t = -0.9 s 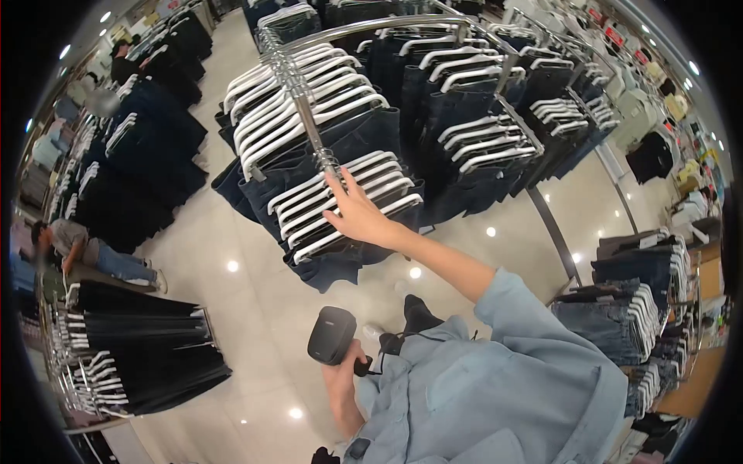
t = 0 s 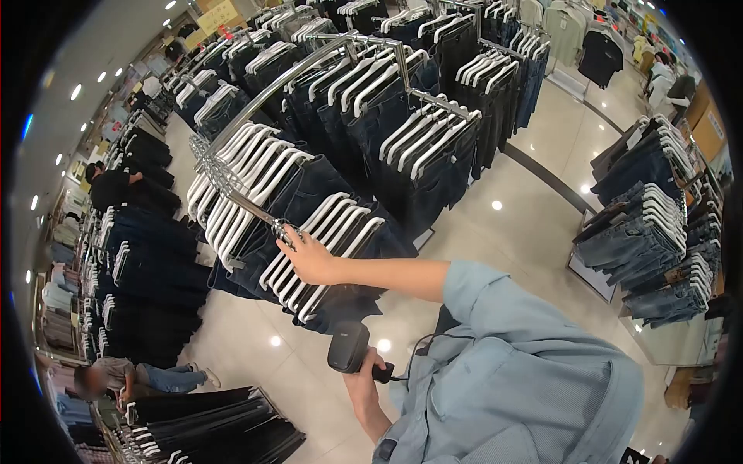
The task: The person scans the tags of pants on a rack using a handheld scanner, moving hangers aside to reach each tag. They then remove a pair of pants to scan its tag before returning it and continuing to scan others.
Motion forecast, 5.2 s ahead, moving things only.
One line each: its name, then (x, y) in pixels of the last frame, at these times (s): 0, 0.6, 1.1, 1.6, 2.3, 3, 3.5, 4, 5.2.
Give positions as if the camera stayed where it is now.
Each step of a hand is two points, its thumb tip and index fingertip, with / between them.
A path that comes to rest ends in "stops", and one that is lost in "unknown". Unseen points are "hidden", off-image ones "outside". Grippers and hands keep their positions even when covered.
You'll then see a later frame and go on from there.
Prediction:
black handheld barcode scanner: (348, 348) (367, 302) (407, 236) (419, 221) (425, 211) (430, 197) (439, 193) (442, 193) (440, 182)
charcoal jeans with tag on white hanger: (445, 176) (445, 176) (445, 176) (445, 176) (445, 176) (445, 176) (446, 163) (447, 157) (460, 136)
dark jeans on white hanger: (432, 153) (432, 153) (432, 153) (432, 153) (424, 154) (426, 160) (426, 160) (423, 162) (420, 163)
left hand: (375, 350)/(369, 348) (393, 303)/(388, 301) (432, 239)/(427, 238) (442, 224)/(437, 223) (448, 213)/(444, 214) (452, 202)/(448, 201) (460, 197)/(456, 196) (464, 198)/(459, 196) (461, 192)/(457, 189)
right hand: (298, 267)/(282, 241) (427, 133)/(414, 102) (445, 111)/(443, 90) (437, 104)/(449, 98) (412, 97)/(420, 86) (437, 111)/(439, 94) (434, 105)/(445, 102) (436, 103)/(446, 101) (437, 97)/(444, 100)

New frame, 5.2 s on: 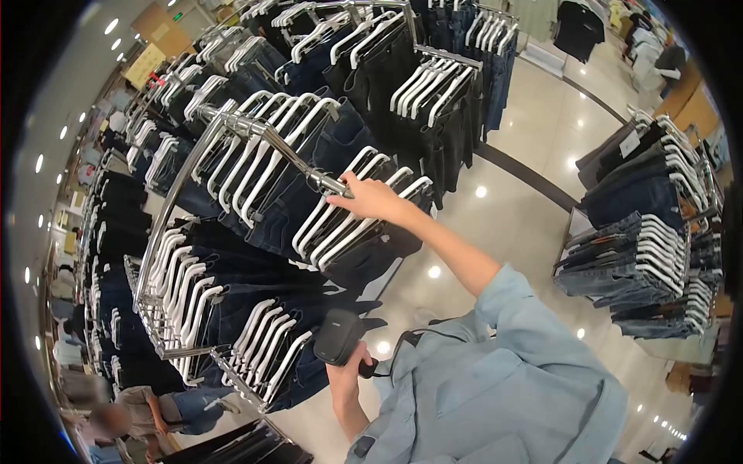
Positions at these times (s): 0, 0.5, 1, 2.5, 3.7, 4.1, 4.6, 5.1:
black handheld barcode scanner: (338, 338) (318, 362) (320, 369) (393, 319) (455, 262) (469, 259) (465, 275) (449, 287)
charcoal jeans with tag on white hanger: (371, 247) (359, 262) (360, 267) (391, 241) (418, 214) (415, 212) (411, 219) (403, 228)
left hand: (364, 345)/(359, 341) (344, 369)/(339, 365) (345, 378)/(340, 374) (421, 322)/(415, 320) (477, 262)/(474, 263) (488, 258)/(484, 259) (481, 273)/(479, 277) (465, 277)/(462, 280)
right hand: (331, 201)/(349, 187) (377, 232)/(377, 211) (360, 225)/(369, 217) (425, 196)/(423, 184) (455, 207)/(446, 206) (449, 209)/(442, 203) (446, 213)/(442, 210) (441, 222)/(440, 223)

